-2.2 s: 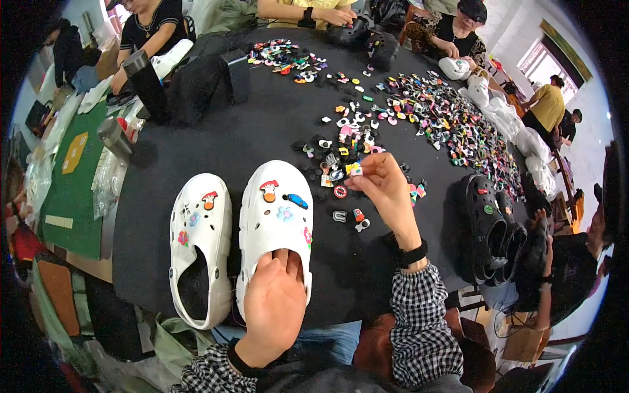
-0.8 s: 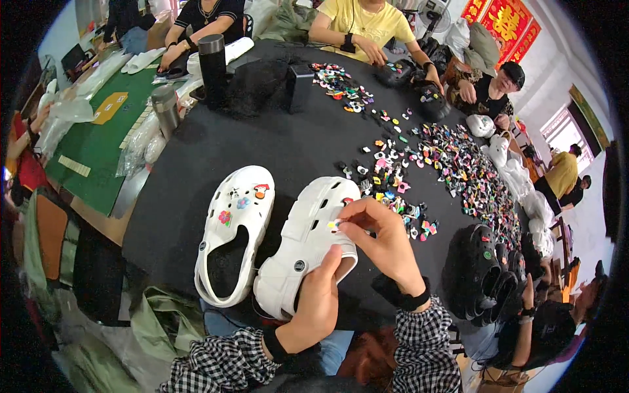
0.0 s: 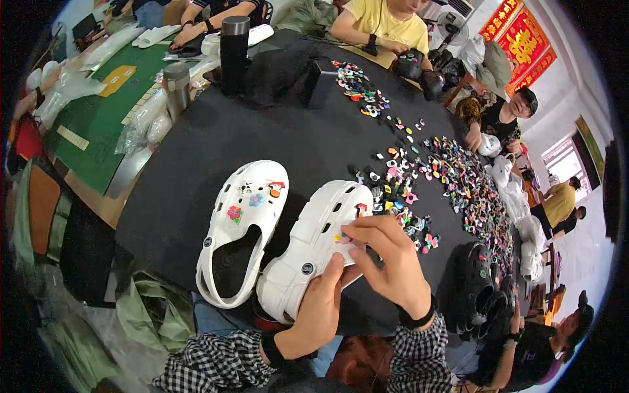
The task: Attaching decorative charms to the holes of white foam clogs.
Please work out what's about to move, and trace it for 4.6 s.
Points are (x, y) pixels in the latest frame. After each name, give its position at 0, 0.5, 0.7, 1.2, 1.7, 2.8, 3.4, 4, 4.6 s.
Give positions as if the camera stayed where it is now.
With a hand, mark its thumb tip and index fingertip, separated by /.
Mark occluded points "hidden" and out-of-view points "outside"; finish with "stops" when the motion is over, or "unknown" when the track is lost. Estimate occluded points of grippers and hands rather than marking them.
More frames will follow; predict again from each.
white foam clog: (242, 231) (242, 231) (242, 231) (242, 231) (242, 231) (245, 220) (236, 220) (252, 223) (255, 224)
white and yellow charm: (343, 238) (347, 241) (340, 236) (340, 239) (331, 234) hidden (301, 211) stops
left hand: (332, 254)/(350, 240) (335, 257)/(354, 250) (332, 251)/(353, 245) (325, 248)/(348, 242) (318, 251)/(338, 240) (251, 286)/(252, 251) (246, 261)/(238, 224) (234, 247)/(245, 214) (229, 241)/(246, 214)
right hand: (353, 254)/(351, 230) (354, 255)/(353, 231) (352, 250)/(349, 229) (351, 254)/(346, 237) (345, 253)/(340, 228) (323, 241)/(312, 215) (409, 228)/(407, 219) (397, 224)/(399, 219) (398, 217)/(395, 210)

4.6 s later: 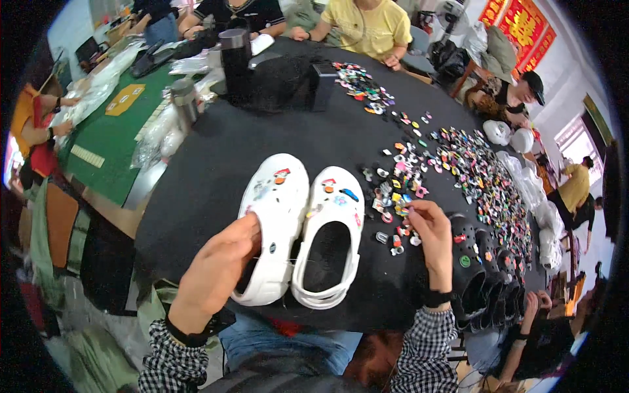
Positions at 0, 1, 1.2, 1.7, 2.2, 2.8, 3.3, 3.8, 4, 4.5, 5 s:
white foam clog: (272, 226) (278, 227) (278, 227) (258, 228) (229, 241) (231, 243) (232, 247) (234, 252) stops
small dark charm: (406, 205) (306, 200) (309, 201) (282, 207) (264, 243) (261, 255) hidden hidden hidden hidden hidden
left hand: (244, 241)/(262, 216) (280, 258)/(285, 223) (276, 256)/(284, 223) (234, 250)/(247, 221) (219, 258)/(225, 240) (219, 261)/(225, 238) (228, 276)/(237, 253) (245, 290)/(241, 277) (244, 281)/(247, 269) (237, 276)/(240, 258) (238, 287)/(235, 254)
right hand: (412, 212)/(408, 206) (301, 198)/(290, 193) (303, 199)/(293, 194) (280, 202)/(269, 194) (265, 240)/(247, 232) (260, 257)/(248, 247) (265, 268)/(251, 260) (267, 283)/(235, 241) (267, 281)/(245, 244) (265, 282)/(246, 246) (262, 279)/(247, 253)

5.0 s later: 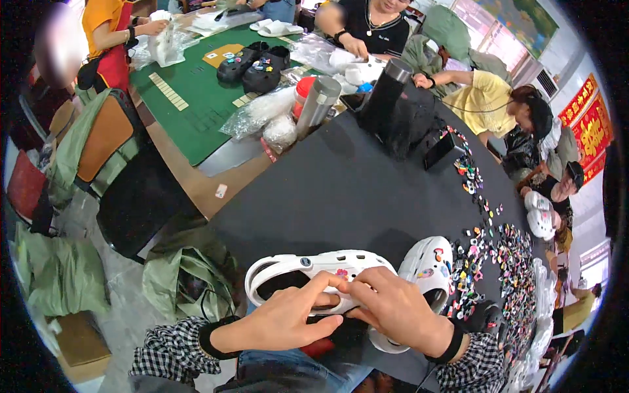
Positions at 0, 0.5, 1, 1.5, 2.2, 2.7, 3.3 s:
white foam clog: (421, 280) (421, 280) (421, 292) (430, 296) (430, 290) (433, 291) (425, 297)
white foam clog: (322, 279) (321, 280) (335, 259) (365, 257) (369, 260) (379, 267) (383, 270)
small dark charm: hidden hidden (367, 274) (395, 247) (404, 256) (414, 262) hidden
left hand: (338, 320)/(341, 286) (336, 319)/(342, 281) (355, 309)/(365, 253) (394, 291)/(395, 236) (319, 278)/(325, 248) (343, 304)/(343, 264) (346, 305)/(352, 269)
right hand: (352, 315)/(353, 290) (352, 315)/(352, 289) (390, 331)/(398, 304) (379, 354)/(398, 334) (360, 338)/(384, 311) (347, 346)/(359, 329) (377, 335)/(393, 324)

